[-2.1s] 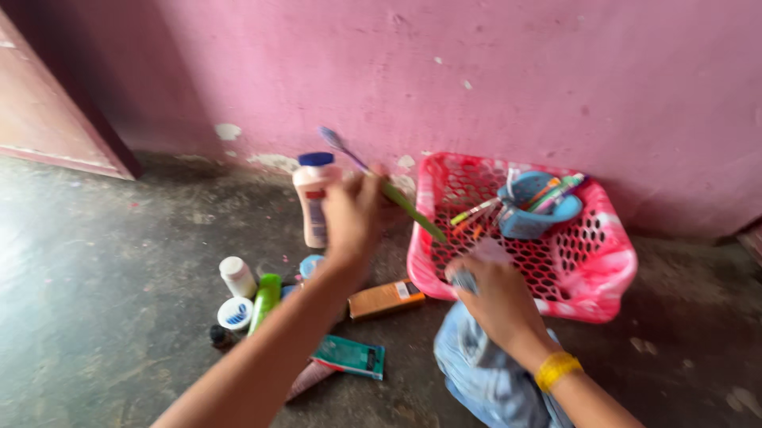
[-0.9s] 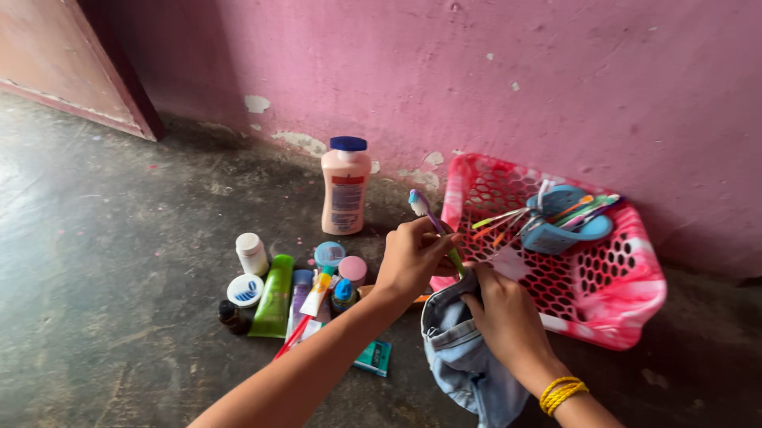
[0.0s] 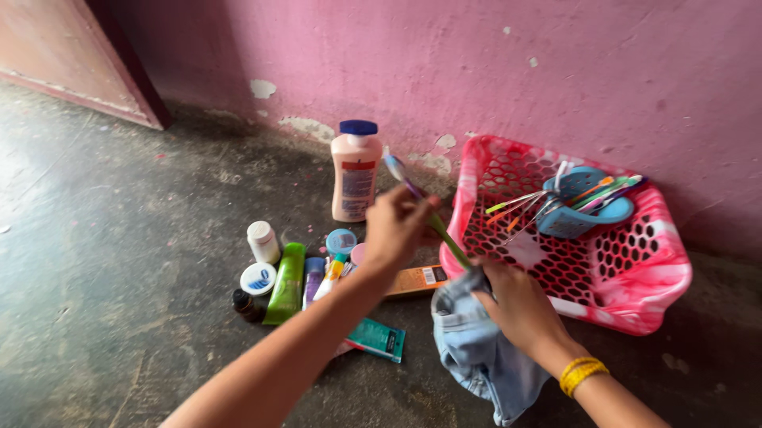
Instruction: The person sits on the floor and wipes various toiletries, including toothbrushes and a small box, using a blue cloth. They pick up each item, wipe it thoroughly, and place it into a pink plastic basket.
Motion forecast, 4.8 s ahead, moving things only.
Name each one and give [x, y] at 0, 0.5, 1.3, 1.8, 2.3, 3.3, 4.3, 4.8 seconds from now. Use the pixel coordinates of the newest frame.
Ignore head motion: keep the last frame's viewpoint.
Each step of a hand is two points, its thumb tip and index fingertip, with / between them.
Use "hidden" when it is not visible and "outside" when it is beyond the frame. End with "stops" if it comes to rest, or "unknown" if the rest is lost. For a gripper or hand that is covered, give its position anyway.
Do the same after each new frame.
purple and green toothbrush: [429, 214] [436, 230] [650, 202] [588, 177] [572, 166] stops
red toothbrush: [301, 340] [301, 340] [301, 340] [301, 340] [301, 340] [301, 340] [300, 285] [403, 296]
blue denim cloth: [486, 350] [494, 352] [494, 352] [494, 352] [494, 352] [492, 343] [463, 346] [469, 364]
left hand: [437, 198]/[434, 200] [459, 218]/[444, 220] [478, 256]/[479, 203] [481, 262]/[490, 210] [475, 264]/[480, 212] [328, 322]/[317, 321] [289, 316]/[286, 312] [414, 313]/[407, 309]
right hand: [476, 295]/[476, 264] [569, 328]/[562, 317] [701, 211]/[705, 204] [602, 174]/[603, 162] [575, 187]/[595, 158] [500, 314]/[509, 302] [426, 281]/[424, 279] [426, 302]/[420, 283]

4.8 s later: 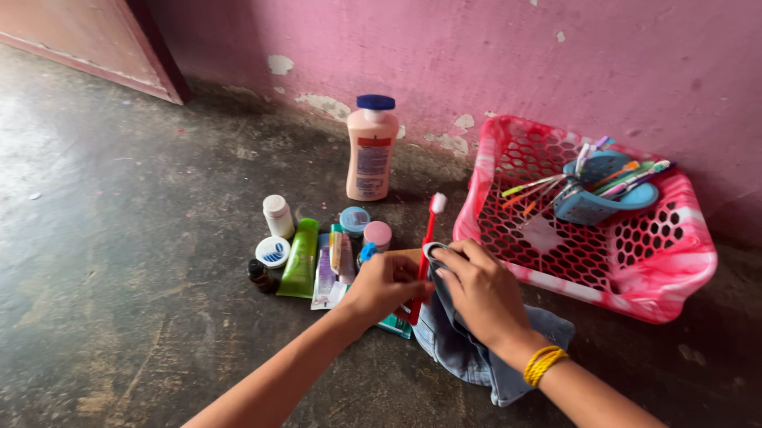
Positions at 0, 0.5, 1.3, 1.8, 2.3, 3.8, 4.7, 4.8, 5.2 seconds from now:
red toothbrush: [425, 259] [453, 275] [469, 272] [473, 268] [464, 266] [473, 264] [474, 254] [476, 246] [482, 240]
blue denim cloth: [482, 342] [490, 350] [493, 340] [491, 331] [483, 330] [503, 317] [492, 321] [492, 316] [481, 334]
left hand: [431, 287]/[424, 283] [452, 308]/[447, 298] [453, 306]/[453, 291] [464, 278]/[458, 299] [451, 277]/[450, 267] [459, 278]/[455, 269] [456, 267]/[461, 254] [457, 263]/[460, 250] [461, 259]/[469, 242]
right hand: [444, 276]/[438, 257] [476, 281]/[468, 271] [495, 281]/[486, 267] [509, 273]/[502, 252] [502, 284]/[494, 255] [551, 263]/[544, 234] [529, 271]/[518, 240] [535, 267]/[532, 236] [497, 285]/[483, 252]

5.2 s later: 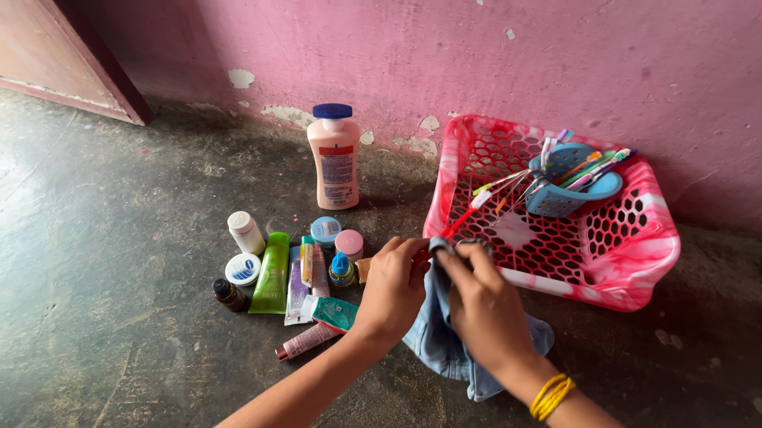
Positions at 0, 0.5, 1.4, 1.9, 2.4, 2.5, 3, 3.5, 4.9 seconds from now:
red toothbrush: [438, 240] [431, 233] [470, 216] [445, 231] [436, 223] [432, 220] [411, 212] [405, 213] [450, 256]
blue denim cloth: [452, 333] [444, 329] [462, 321] [459, 331] [454, 332] [453, 329] [444, 333] [437, 331] [457, 340]
left hand: [422, 260]/[429, 242] [414, 256]/[422, 237] [451, 268]/[448, 248] [458, 220]/[449, 231] [453, 225]/[444, 232] [447, 222]/[438, 225] [418, 199]/[415, 212] [405, 194]/[403, 208] [456, 229]/[459, 243]
right hand: [459, 283]/[443, 252] [458, 286]/[440, 256] [474, 241]/[458, 240] [452, 247]/[453, 249] [442, 246]/[430, 239] [438, 243]/[429, 242] [444, 256]/[425, 261] [444, 257]/[424, 255] [458, 250]/[439, 261]

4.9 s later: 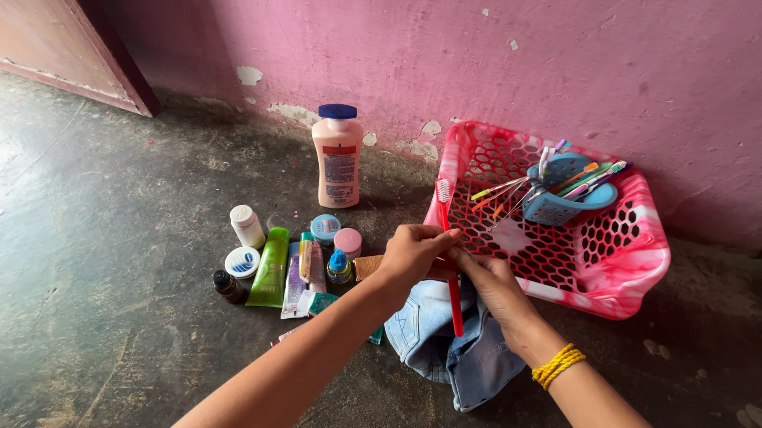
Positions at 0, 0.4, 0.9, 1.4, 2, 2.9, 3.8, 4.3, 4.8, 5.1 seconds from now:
red toothbrush: [450, 258] [428, 231] [427, 218] [434, 222] [397, 211] [470, 250] [477, 258] [495, 237] [482, 203] [473, 212]
blue denim cloth: [452, 339] [448, 336] [448, 338] [455, 333] [448, 336] [463, 333] [469, 331] [460, 329] [501, 314] [482, 340]
left hand: [456, 231]/[459, 245] [432, 207]/[433, 222] [434, 208]/[434, 220] [447, 237]/[449, 247] [399, 215]/[408, 221] [456, 263]/[461, 254] [462, 270]/[462, 270] [481, 251]/[477, 256] [470, 211]/[437, 250] [461, 222]/[451, 235]
right hand: [457, 252]/[439, 262] [467, 265]/[457, 273] [456, 265]/[438, 279] [471, 264]/[452, 263] [456, 282]/[441, 288] [479, 249]/[469, 254] [518, 247]/[507, 255] [500, 233]/[487, 236] [592, 234]/[583, 239] [510, 367]/[514, 349]

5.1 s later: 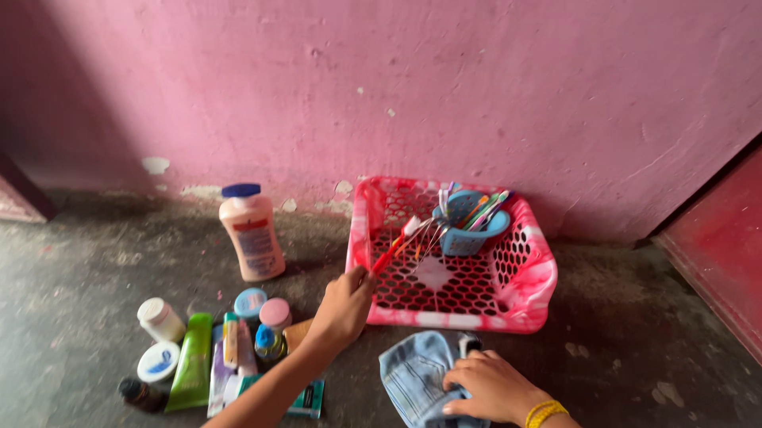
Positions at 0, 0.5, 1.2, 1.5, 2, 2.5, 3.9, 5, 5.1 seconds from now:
red toothbrush: [383, 260] [430, 248] [475, 208] [464, 202] stops
blue denim cloth: [429, 378] [445, 377] [445, 377] [445, 377] [445, 377] [445, 377] [386, 387] [430, 407] [436, 403]
small orange box: [298, 333] [298, 333] [298, 333] [298, 333] [298, 333] [298, 333] [298, 333] [335, 339] [347, 340]
left hand: [372, 273]/[368, 285] [408, 270]/[397, 267] [361, 244]/[371, 229] [363, 250]/[371, 233] [371, 265]/[370, 230] [320, 365]/[329, 316] [255, 347]/[245, 322] [342, 337]/[317, 316] [350, 331]/[326, 305]
right hand: [444, 402]/[446, 384] [471, 224]/[465, 230] [490, 201]/[488, 196] [479, 204]/[493, 181] [453, 234]/[449, 218] [474, 327]/[478, 328] [348, 380]/[327, 352] [386, 348]/[382, 335] [376, 358]/[376, 333]

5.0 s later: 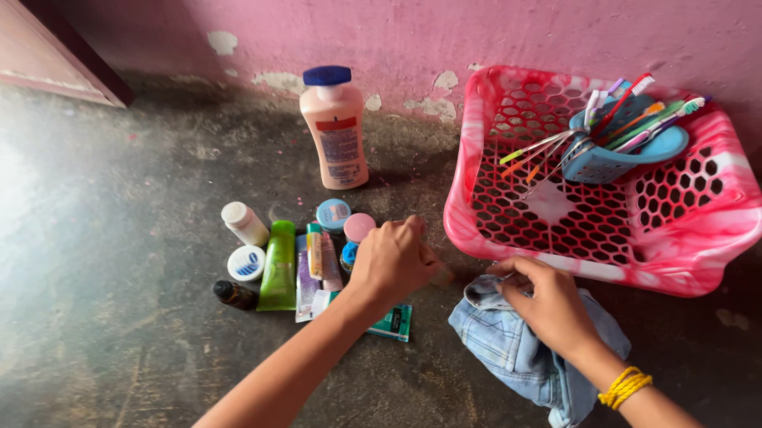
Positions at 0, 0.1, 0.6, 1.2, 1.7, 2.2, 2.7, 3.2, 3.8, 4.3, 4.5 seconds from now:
small orange box: [436, 269] [457, 274] [546, 263] [701, 273] [717, 272] outside outside [754, 305] outside outside outside
left hand: [445, 268]/[414, 240] [463, 265]/[432, 230] [561, 294]/[549, 247] [707, 280]/[702, 252] [751, 274]/[729, 255] outside outside/[757, 251] [740, 306]/[743, 282] [641, 275]/[657, 290] [602, 252]/[623, 271] [616, 260]/[636, 282]
right hand: [498, 286]/[493, 270] [489, 299]/[488, 268] [552, 300]/[553, 266] [693, 299]/[713, 269] [712, 301]/[745, 276] [741, 296]/outside outside outside outside outside outside

